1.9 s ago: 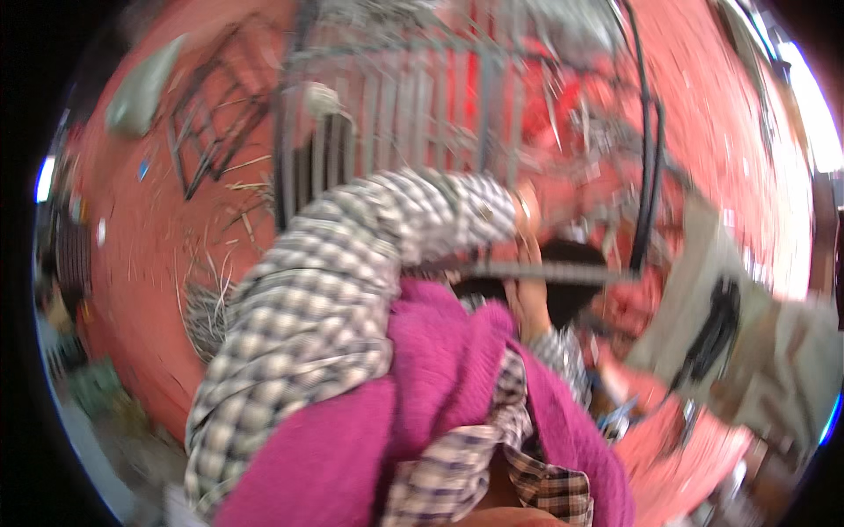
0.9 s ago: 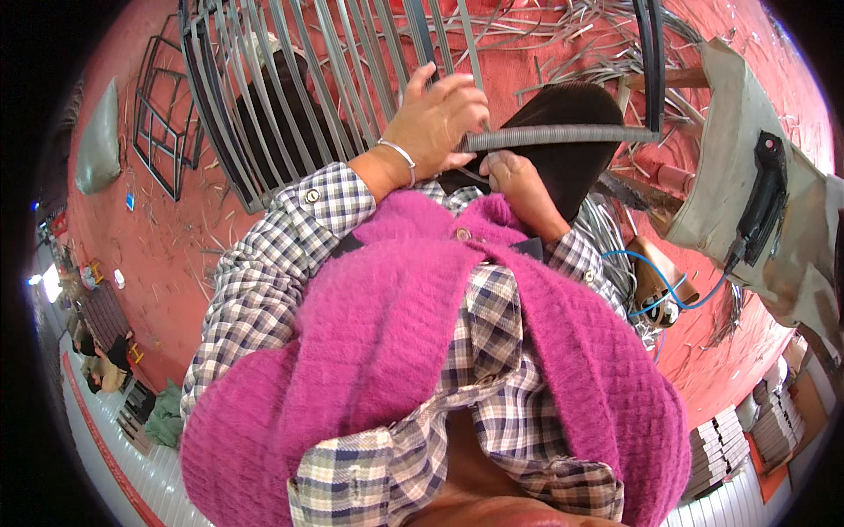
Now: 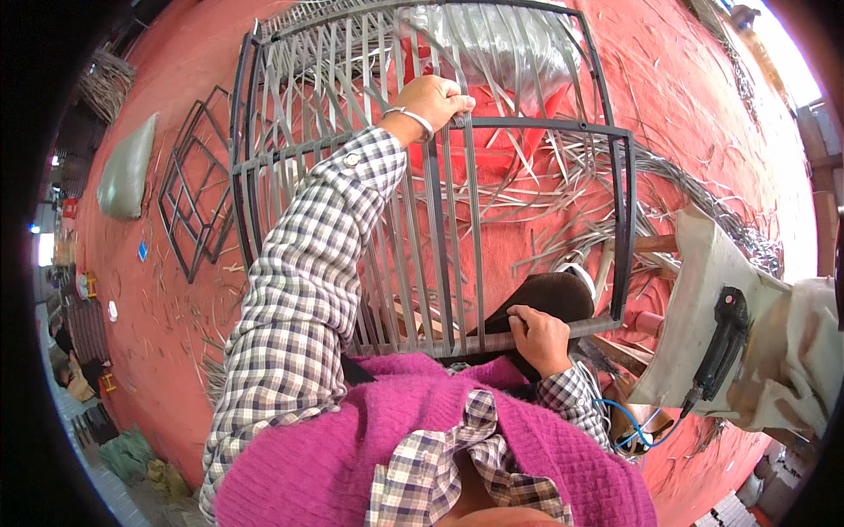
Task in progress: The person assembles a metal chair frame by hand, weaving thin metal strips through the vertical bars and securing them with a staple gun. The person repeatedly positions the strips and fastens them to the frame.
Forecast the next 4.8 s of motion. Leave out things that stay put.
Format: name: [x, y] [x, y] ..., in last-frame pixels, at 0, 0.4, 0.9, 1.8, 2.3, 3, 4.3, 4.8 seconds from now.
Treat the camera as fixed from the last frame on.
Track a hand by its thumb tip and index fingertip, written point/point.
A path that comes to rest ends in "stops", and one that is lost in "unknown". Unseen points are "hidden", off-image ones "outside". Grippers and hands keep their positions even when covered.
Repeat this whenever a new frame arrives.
black metal chair frame: [430, 145] [431, 155] stops
left hand: [476, 101]/[461, 109] [474, 107]/[466, 118] [479, 122]/[466, 135] [482, 152]/[469, 141] [483, 139]/[465, 147] [482, 149]/[474, 138] [490, 147]/[484, 137] [484, 138]/[478, 131]
right hand: [514, 320]/[514, 315] [514, 319]/[515, 313] [504, 207]/[499, 193] [475, 158]/[470, 157] [504, 159]/[484, 180] [527, 95]/[519, 98] [533, 128]/[529, 119] [514, 193]/[504, 206]

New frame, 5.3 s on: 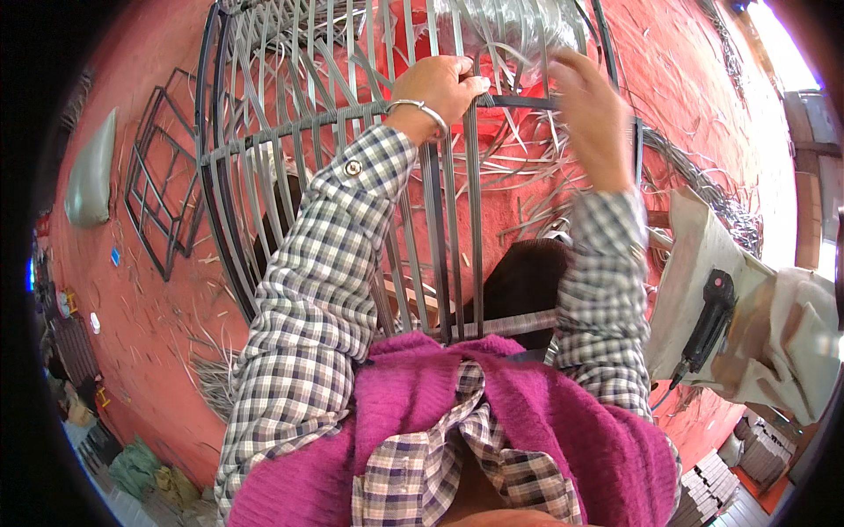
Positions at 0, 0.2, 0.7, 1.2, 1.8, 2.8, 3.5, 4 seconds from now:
black metal chair frame: [429, 119] [424, 122] [413, 117] [416, 116] [414, 120] [435, 90] [469, 123] [470, 146]
black pneumatic staple gun: [708, 321] [708, 321] [728, 283] [580, 144] [555, 125] [721, 267] [800, 347] [800, 347]
gray weaving strip: [473, 165] [469, 170] [455, 167] [458, 167] [460, 170] [490, 146] [612, 257] [612, 257]
left hand: [485, 82]/[462, 86] [485, 77]/[460, 83] [470, 68]/[450, 72] [475, 71]/[461, 75] [477, 71]/[466, 77] [521, 73]/[477, 73] unknown
right hand: [558, 77]/[554, 66] [712, 255]/[721, 246] [710, 302]/[724, 296] [591, 185]/[580, 175] [555, 145]/[561, 151] [716, 269]/[730, 263] [620, 133]/[607, 119] unknown

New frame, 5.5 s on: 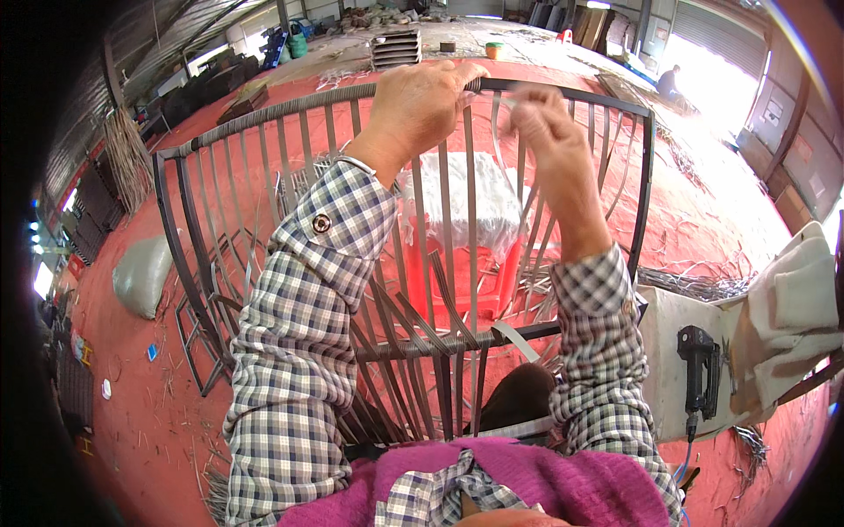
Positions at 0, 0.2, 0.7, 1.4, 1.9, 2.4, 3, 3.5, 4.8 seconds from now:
black metal chair frame: [437, 343] [438, 344] [445, 354] [441, 340] [446, 348] [453, 354] [450, 353] [431, 333] [438, 328]
long gray wrapping strip: [498, 112] [490, 110] [540, 108] [677, 292] [514, 97] [519, 88] [526, 80] [586, 174] [593, 156]
gray weaving strip: [501, 165] [501, 165] [501, 165] [501, 165] [501, 165] [501, 165] [501, 165] [501, 165] [518, 111]
left hand: [476, 92]/[481, 71] [474, 93]/[480, 71] [505, 95]/[499, 65] [486, 88]/[473, 74] [500, 93]/[475, 85] [507, 88]/[505, 71] [523, 93]/[524, 61] [483, 86]/[478, 69] [485, 96]/[478, 93]
right hand: [512, 97]/[497, 120] [529, 81]/[500, 111] [477, 36]/[496, 57] [813, 284]/[813, 271] [494, 124]/[500, 110] [536, 74]/[511, 98] [489, 43]/[502, 56] [661, 326]/[654, 338] [485, 122]/[490, 109]

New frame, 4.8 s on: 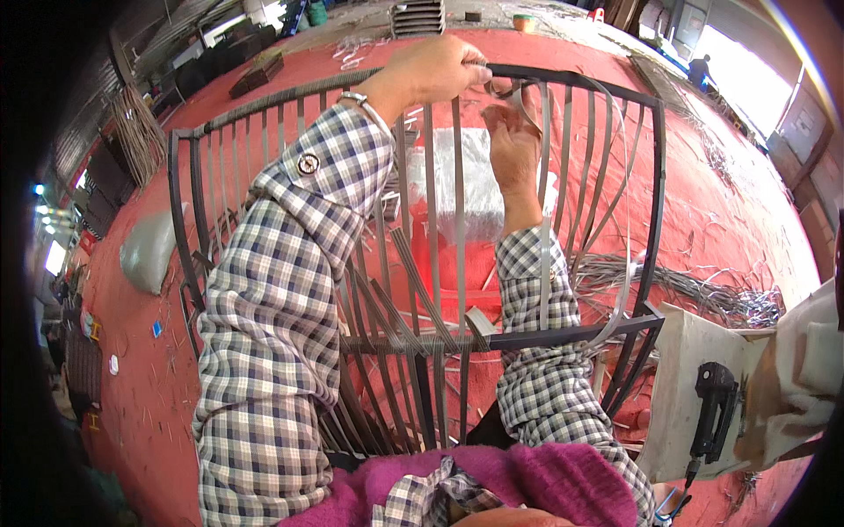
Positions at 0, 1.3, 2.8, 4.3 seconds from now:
black metal chair frame: [417, 345] [431, 324] [424, 376] [423, 315]
gray weaving strip: [508, 99] [486, 379] [477, 401] [476, 369]
left hand: [487, 77]/[481, 73] [503, 314]/[513, 298] [474, 475]/[485, 451] [478, 281]/[467, 283]
right hand: [489, 109]/[496, 93] [493, 418]/[483, 427] [476, 466]/[466, 473] [505, 460]/[505, 452]

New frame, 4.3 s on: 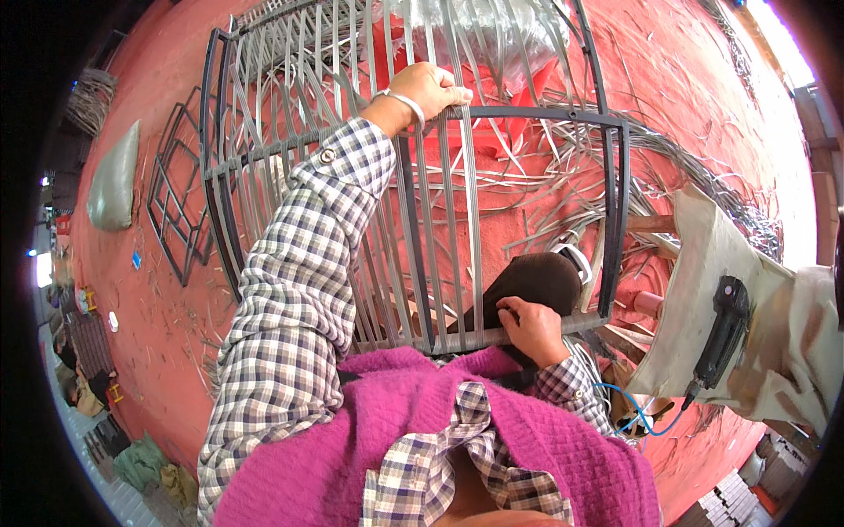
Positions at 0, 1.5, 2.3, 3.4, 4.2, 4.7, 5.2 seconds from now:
black metal chair frame: [406, 138] [404, 130] [406, 126] [402, 133] [407, 126] stops
black pneumatic staple gun: [723, 332] [723, 332] [723, 332] [723, 332] [723, 332] [739, 293] [613, 151]
left hand: [469, 97]/[456, 101] [469, 100]/[460, 87] [477, 101]/[466, 108] [483, 106]/[474, 108] [481, 78]/[467, 88] [478, 73]/[452, 85] [483, 76]/[462, 88]
right hand: [504, 309]/[504, 300] [466, 42]/[463, 62] [510, 127]/[490, 141] [485, 123]/[473, 128] [684, 150]/[681, 137] [727, 316]/[752, 304] [615, 180]/[614, 179]

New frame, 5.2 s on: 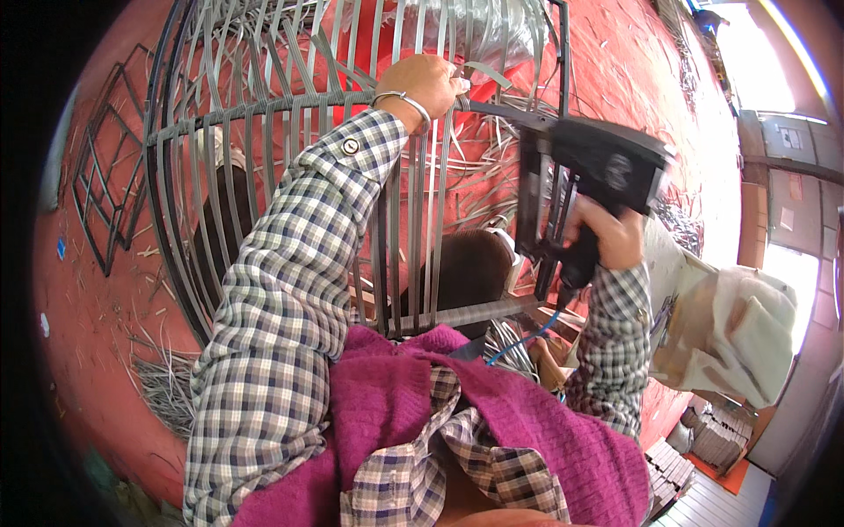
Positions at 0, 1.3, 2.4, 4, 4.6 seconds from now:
black metal chair frame: [380, 112] [384, 110] [496, 154] [568, 242] [553, 217]
black pneumatic staple gun: [587, 184] [603, 203] [699, 306] stops
gray weaving strip: [442, 171] [442, 177] [546, 225] stops
right hand: [577, 201]/[575, 199] [584, 212]/[589, 214] [618, 182]/[609, 169] unknown

